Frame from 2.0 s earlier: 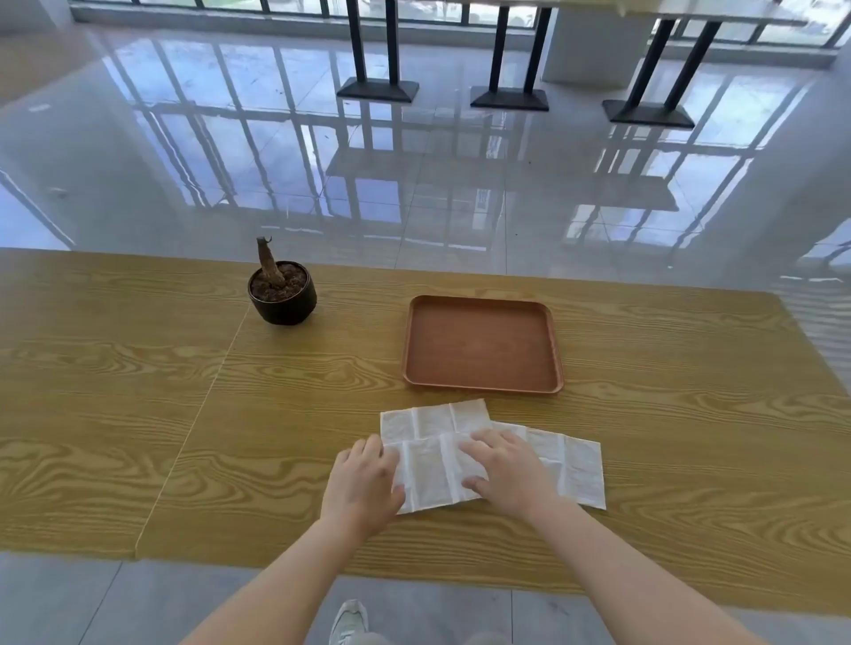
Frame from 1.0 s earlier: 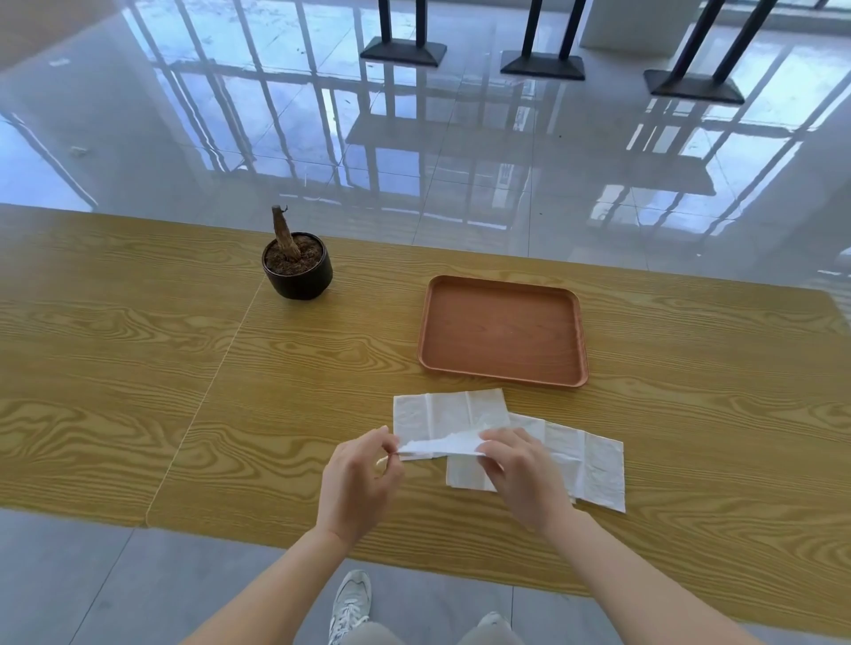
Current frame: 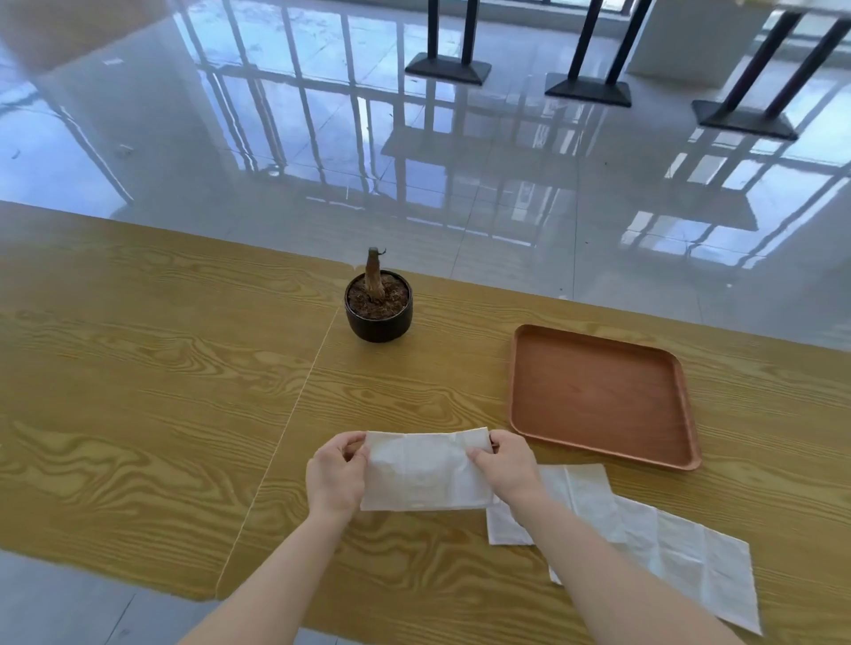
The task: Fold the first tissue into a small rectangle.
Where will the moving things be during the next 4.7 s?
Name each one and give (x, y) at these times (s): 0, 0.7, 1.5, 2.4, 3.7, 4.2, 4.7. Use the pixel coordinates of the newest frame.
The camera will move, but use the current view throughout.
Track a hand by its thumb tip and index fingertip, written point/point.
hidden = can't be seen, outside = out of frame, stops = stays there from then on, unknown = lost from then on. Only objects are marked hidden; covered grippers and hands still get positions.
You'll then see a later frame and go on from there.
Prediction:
white paper tissue: (425, 469) (418, 466) (407, 463) (412, 468) (415, 485) (414, 493) (421, 493)
left hand: (367, 443)/(367, 437) (383, 482)/(372, 445) (392, 514)/(390, 488) (390, 465)/(377, 453) (385, 491)/(389, 485) (378, 531)/(384, 526) (415, 533)/(404, 482)
right hand: (473, 454)/(486, 461) (450, 437)/(457, 453) (443, 449)/(450, 450) (437, 420)/(443, 420) (444, 463)/(451, 467) (453, 500)/(453, 496) (436, 493)/(429, 489)

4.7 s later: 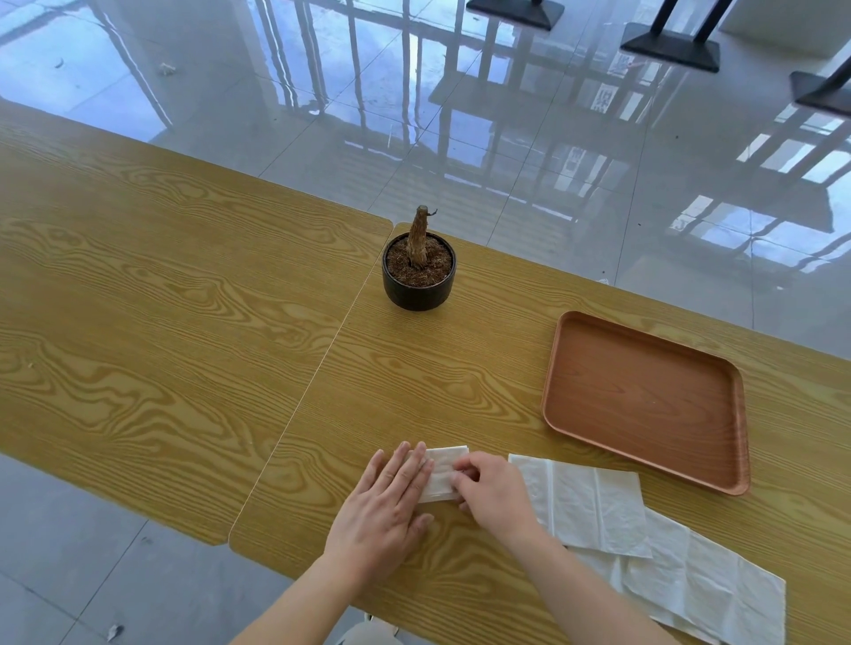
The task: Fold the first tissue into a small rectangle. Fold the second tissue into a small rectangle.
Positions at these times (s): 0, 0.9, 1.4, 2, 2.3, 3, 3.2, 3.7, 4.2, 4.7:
white paper tissue: (440, 473) (435, 474) (436, 469) (436, 462) (437, 438) (437, 418) stops
left hand: (429, 512)/(424, 459) (417, 459)/(411, 430) (411, 481)/(409, 472) (410, 504)/(408, 498) (410, 479)/(406, 483) (422, 458)/(416, 442) (421, 462)/(418, 441) (443, 471)/(444, 454) (514, 554)/(508, 526) (519, 524)/(517, 533)
right hand: (455, 476)/(448, 471) (461, 467)/(474, 476) (465, 440)/(465, 440) (435, 501)/(453, 483) (442, 473)/(457, 459) (444, 444)/(455, 434) (447, 448)/(456, 436) (501, 466)/(504, 451) (620, 569)/(613, 541) (600, 562)/(607, 523)

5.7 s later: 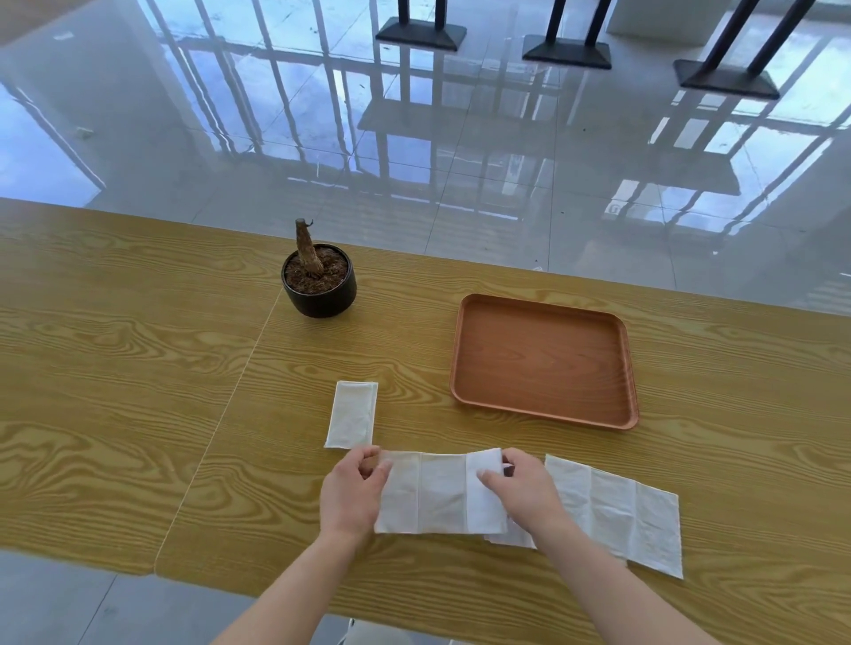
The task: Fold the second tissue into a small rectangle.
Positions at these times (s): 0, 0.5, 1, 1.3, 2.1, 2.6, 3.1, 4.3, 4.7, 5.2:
white paper tissue: (440, 492) (443, 492) (428, 491) (424, 490) (428, 475) (428, 477) (429, 478) (433, 504) stops
left hand: (387, 460)/(382, 448) (395, 513)/(390, 482) (395, 509)/(387, 475) (395, 509)/(388, 478) (407, 532)/(406, 499) (407, 531)/(407, 503) (406, 537)/(409, 512) (392, 529)/(394, 533) (417, 538)/(417, 491) (430, 564)/(416, 495)
right hand: (482, 470)/(491, 479) (492, 479)/(503, 493) (462, 466)/(463, 489) (466, 466)/(460, 460) (459, 489)/(468, 475) (461, 481)/(464, 480) (452, 432)/(452, 437) (471, 510)/(461, 515) (446, 525)/(440, 483) (423, 576)/(437, 497)

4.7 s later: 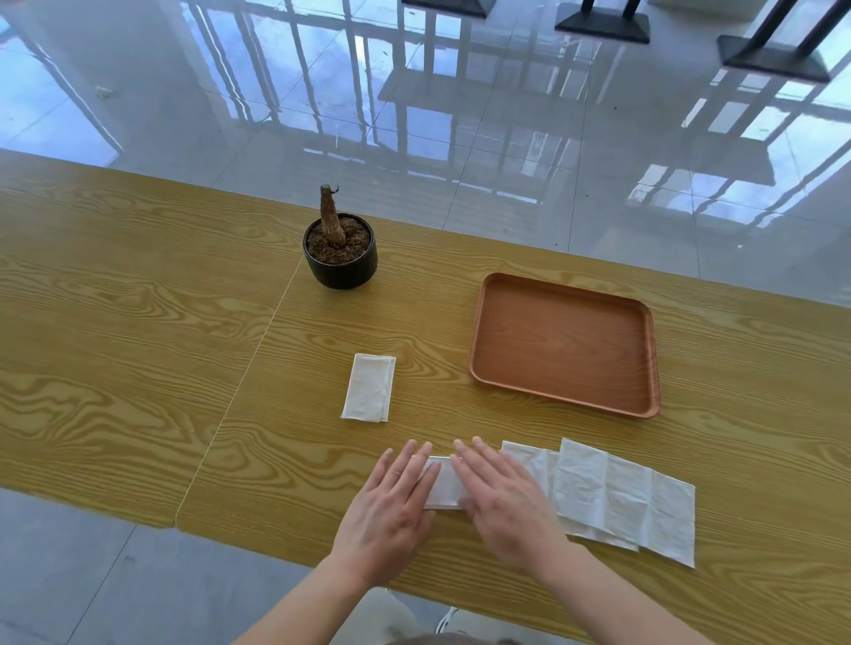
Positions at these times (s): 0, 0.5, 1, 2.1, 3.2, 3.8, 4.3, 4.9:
white paper tissue: (445, 483) (442, 483) (446, 483) (450, 484) (446, 467) (392, 411) (376, 388) (373, 389)
left hand: (430, 510)/(431, 465) (442, 536)/(430, 470) (442, 526)/(432, 472) (435, 474)/(433, 457) (427, 470)/(426, 471) (371, 421)/(370, 418) (354, 389)/(354, 388) (353, 393)/(352, 391)
right hand: (460, 500)/(454, 459) (435, 548)/(451, 473) (449, 552)/(465, 479) (468, 496)/(476, 451) (445, 495)/(449, 511) (396, 433)/(402, 445) (378, 402)/(385, 404) (378, 400)/(390, 398)

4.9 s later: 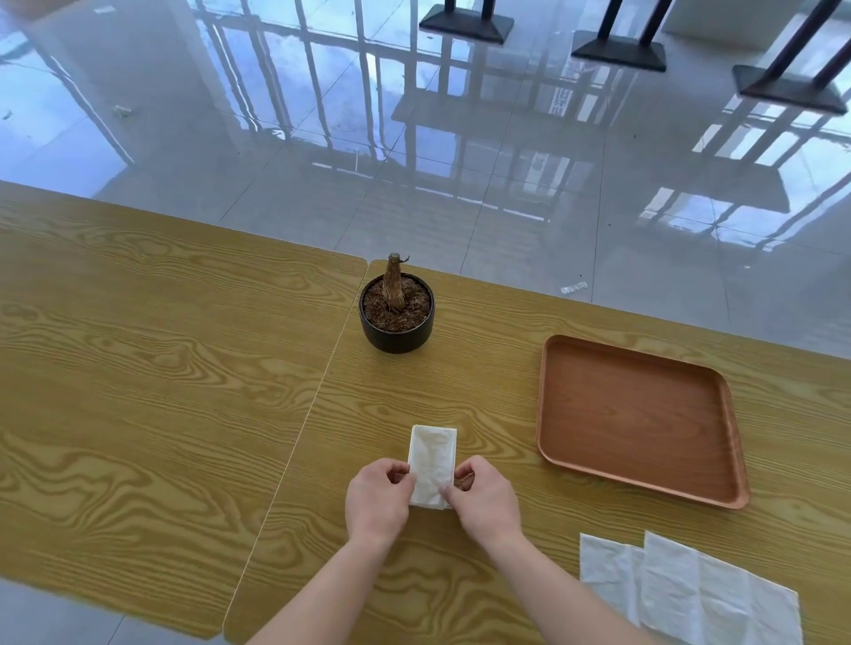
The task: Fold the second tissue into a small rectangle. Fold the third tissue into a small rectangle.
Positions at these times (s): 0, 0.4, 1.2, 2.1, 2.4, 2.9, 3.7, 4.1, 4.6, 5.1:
white paper tissue: (721, 598) (721, 598) (721, 598) (715, 604) (709, 600) (729, 591) (548, 541) (529, 568) (520, 564) (518, 565)
left hand: (413, 473)/(411, 470) (405, 476)/(405, 465) (454, 501)/(456, 484) (672, 546)/(659, 534) (666, 542)/(662, 533) (677, 537)/(687, 531) (485, 560)/(500, 559) (459, 606)/(478, 594) (506, 627)/(485, 570) (496, 596)/(485, 549)
right hand: (442, 484)/(454, 481) (457, 474)/(456, 484) (524, 521)/(522, 527) (793, 602)/(785, 580) (788, 598)/(786, 596) (802, 598)/(813, 573) (614, 567)/(619, 568) (629, 607)/(614, 594) (595, 581)/(602, 562) (580, 527)/(587, 528)

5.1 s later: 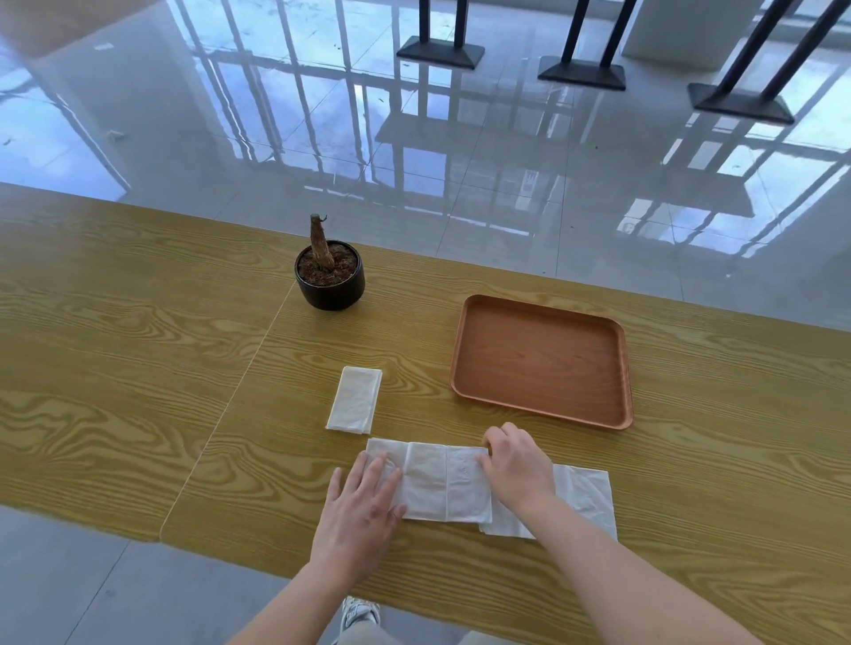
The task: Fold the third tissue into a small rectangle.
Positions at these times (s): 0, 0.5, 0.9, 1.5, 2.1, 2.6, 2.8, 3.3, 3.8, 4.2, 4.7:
left hand: (400, 499)/(397, 467) (398, 507)/(394, 470) (479, 587)/(450, 524) (427, 549)/(431, 548) (400, 502)/(396, 494) (403, 546)/(405, 542) (389, 551)/(395, 549) (393, 460)/(376, 448) (391, 464)/(379, 446) (387, 460)/(385, 463) (388, 475)/(391, 468)
right hand: (480, 445)/(487, 447) (500, 483)/(500, 480) (497, 508)/(495, 480) (478, 512)/(467, 483) (451, 481)/(454, 489) (454, 493)/(461, 499) (448, 499)/(457, 506) (436, 432)/(439, 426) (436, 437)/(439, 440) (436, 443)/(437, 437) (439, 452)/(437, 451)

